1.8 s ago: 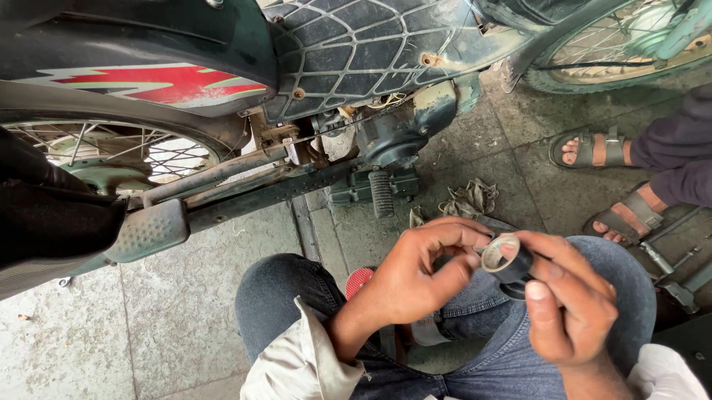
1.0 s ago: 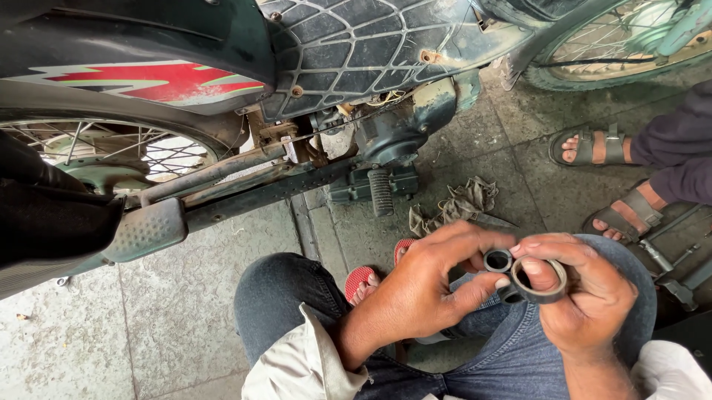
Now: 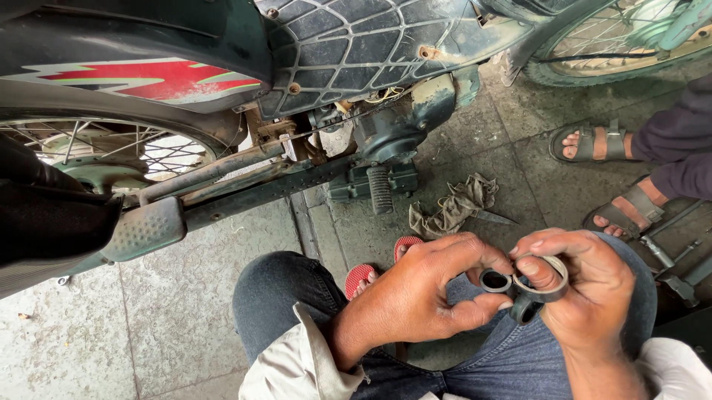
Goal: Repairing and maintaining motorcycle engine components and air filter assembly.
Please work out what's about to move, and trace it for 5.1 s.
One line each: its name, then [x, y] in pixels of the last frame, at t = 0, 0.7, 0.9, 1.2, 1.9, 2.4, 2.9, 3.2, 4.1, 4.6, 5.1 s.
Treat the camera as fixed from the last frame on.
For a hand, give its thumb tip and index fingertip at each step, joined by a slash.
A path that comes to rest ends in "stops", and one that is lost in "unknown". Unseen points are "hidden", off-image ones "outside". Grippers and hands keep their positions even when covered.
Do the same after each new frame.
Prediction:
black electrical tape roll: [541, 277] [534, 267] [538, 271] [541, 270] [530, 254] [530, 258] [521, 256] [520, 244] [516, 252] [512, 247] [520, 244]
black rubber intake hose: [514, 297] [522, 299] [521, 300] [522, 300] [520, 291] [514, 298] [521, 300] [513, 278] [510, 295] [502, 301] [502, 288]
left hand: [502, 312]/[504, 275] [508, 295]/[500, 272] [506, 290]/[500, 278] [505, 292]/[503, 284] [501, 292]/[497, 272] [502, 291]/[503, 277] [507, 299]/[507, 281] [497, 285]/[496, 257] [495, 294]/[490, 284] [502, 286]/[493, 274] [500, 283]/[497, 265]
right hand: [525, 264]/[537, 254] [527, 254]/[544, 245] [528, 256]/[548, 251] [534, 252]/[550, 251] [525, 240]/[539, 232] [523, 244]/[540, 236] [513, 233]/[493, 231] [518, 230]/[506, 224] [515, 236]/[509, 227] [511, 235]/[512, 223] [515, 245]/[491, 232]

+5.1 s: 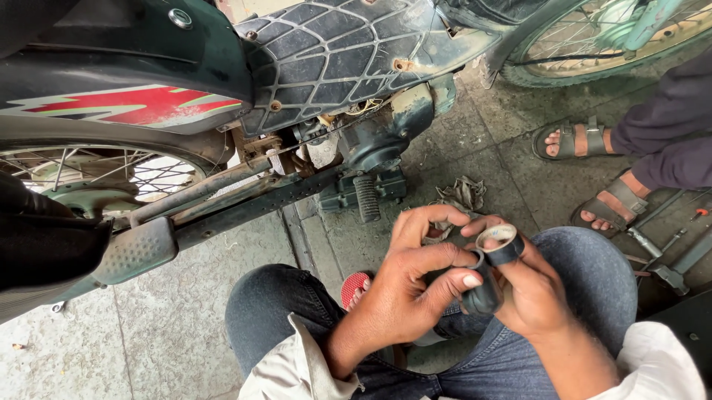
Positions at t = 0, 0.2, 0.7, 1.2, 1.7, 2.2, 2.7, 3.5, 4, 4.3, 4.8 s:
black electrical tape roll: [500, 244] [505, 249] [505, 262] [483, 261] [501, 249] [500, 260] [505, 249] [501, 259] [494, 264] [504, 252] [503, 265]
black rubber intake hose: [481, 288] [478, 274] [484, 292] [485, 308] [486, 285] [499, 300] [493, 288] [496, 303] [499, 310] [491, 284] [492, 297]
left hand: [477, 283]/[475, 266] [470, 275]/[465, 253] [480, 302]/[471, 282] [482, 315]/[474, 297] [482, 293]/[474, 268] [485, 306]/[479, 293] [481, 297]/[473, 275] [481, 305]/[476, 297] [479, 317]/[474, 301] [477, 296]/[470, 271] [475, 294]/[468, 278]
right hand: [495, 246]/[472, 235] [495, 245]/[487, 228] [495, 243]/[484, 244] [478, 244]/[461, 235] [494, 234]/[493, 223] [494, 245]/[490, 238] [501, 234]/[505, 227] [500, 244]/[507, 235] [493, 256]/[483, 248] [499, 243]/[496, 235] [503, 252]/[503, 244]

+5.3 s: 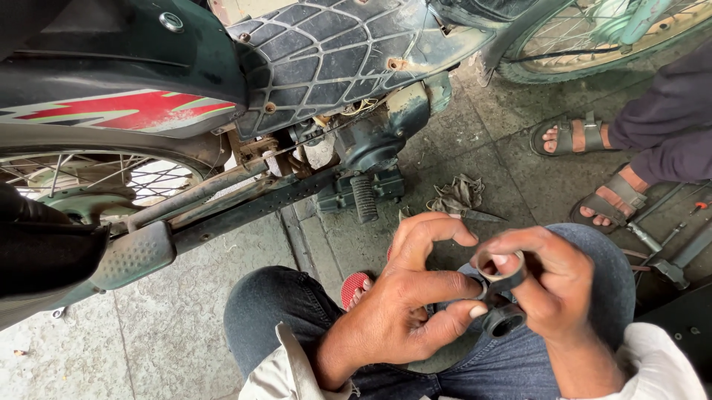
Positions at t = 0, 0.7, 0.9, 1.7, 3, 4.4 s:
black electrical tape roll: [502, 270] [499, 259] [499, 262] [492, 253] [491, 252] [497, 254]
black rubber intake hose: [500, 312] [477, 292] [480, 297] [483, 297] [487, 293] [483, 289]
left hand: [474, 317]/[468, 302] [473, 291]/[464, 274] [473, 297]/[468, 279] [473, 303]/[465, 277] [481, 309]/[471, 281] [485, 292]/[468, 274]
right hand: [501, 254]/[494, 250] [498, 248]/[499, 240] [498, 251]/[501, 245] [490, 242]/[482, 230] [484, 243]/[471, 233] [498, 233]/[492, 223]

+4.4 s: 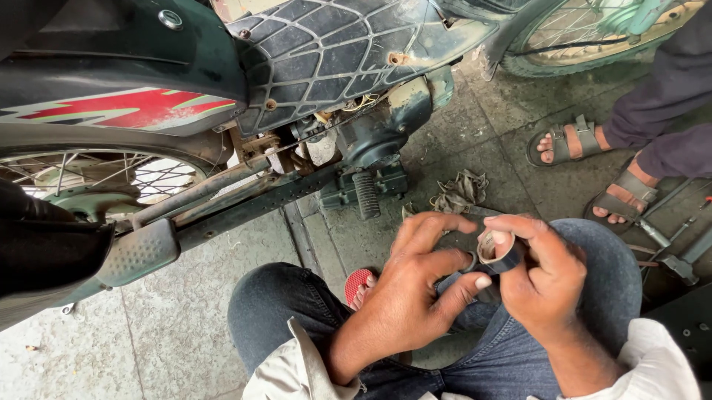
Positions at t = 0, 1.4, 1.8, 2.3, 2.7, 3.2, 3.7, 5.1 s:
black electrical tape roll: [500, 251] [495, 253] [486, 259] [501, 249] [492, 257] [500, 256] [498, 263] [489, 245]
black rubber intake hose: [485, 287] [481, 284] [502, 302] [501, 291] [500, 298] [492, 287] [507, 306] [497, 289]
left hand: [487, 289]/[470, 272] [479, 295]/[467, 272] [487, 322]/[473, 305] [488, 309]/[477, 280] [485, 316]/[476, 295] [483, 292]/[473, 273] [488, 317]/[477, 299] [485, 306]/[472, 277]
right hand: [500, 230]/[495, 220] [484, 240]/[477, 228] [476, 246]/[469, 232] [492, 235]/[492, 229] [485, 241]/[467, 238] [498, 240]/[498, 231] [491, 245]/[488, 242] [484, 231]/[480, 227]

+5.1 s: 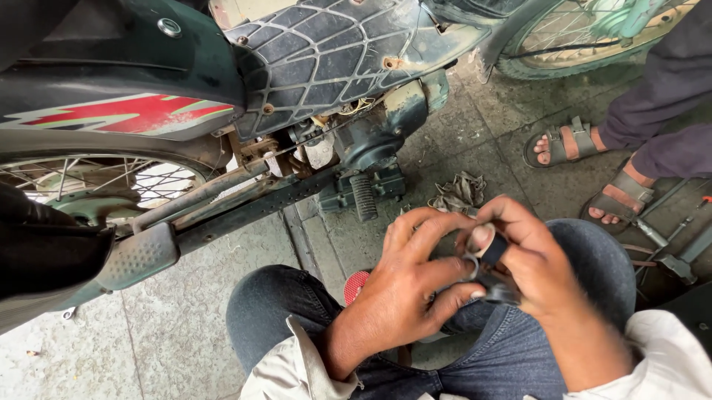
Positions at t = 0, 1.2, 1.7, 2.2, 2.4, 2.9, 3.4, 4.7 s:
black electrical tape roll: [487, 243] [489, 242] [495, 250] [497, 254] [502, 254] [484, 258] [488, 241] [510, 291]
black rubber intake hose: [494, 286] [492, 289] [496, 294] [482, 280] [486, 282] [501, 294] [495, 282] [464, 308]
left hand: [482, 303]/[470, 274] [481, 305]/[472, 276] [482, 301]/[480, 279] [479, 284]/[465, 269] [479, 283]/[471, 271] [482, 310]/[475, 292] [480, 283]/[475, 274] [480, 314]/[458, 308]
right hand: [482, 230]/[478, 226] [483, 234]/[486, 223] [496, 240]/[495, 219] [489, 242]/[479, 235] [494, 237]/[489, 235] [473, 245]/[456, 245] [481, 235]/[468, 232] [494, 315]/[505, 278]

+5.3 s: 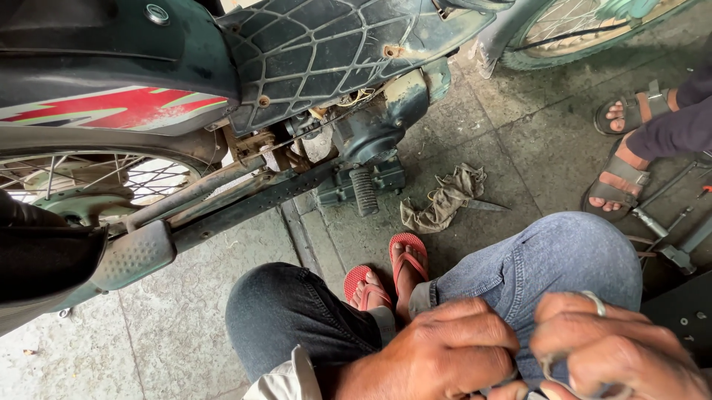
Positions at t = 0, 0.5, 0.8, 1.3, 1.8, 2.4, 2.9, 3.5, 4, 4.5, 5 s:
black rubber intake hose: [419, 292] [389, 279] [396, 240] [444, 234] [429, 259] [441, 247] [493, 189] [488, 199] [520, 171] [515, 173] [494, 185]
black plastic air filter box: [359, 182] [359, 182] [359, 182] [359, 182] [359, 182] [359, 182] [359, 182] [362, 196] [432, 193] [417, 204] [413, 210]
left hand: [513, 396]/[476, 382] [378, 290]/[357, 292] [366, 250]/[371, 252] [422, 256]/[415, 252] [413, 282]/[396, 263] [423, 246]/[417, 236] [398, 225]/[392, 218] [380, 199]/[372, 181] [436, 222]/[405, 171] [428, 227]/[377, 157] [425, 248]/[375, 165]

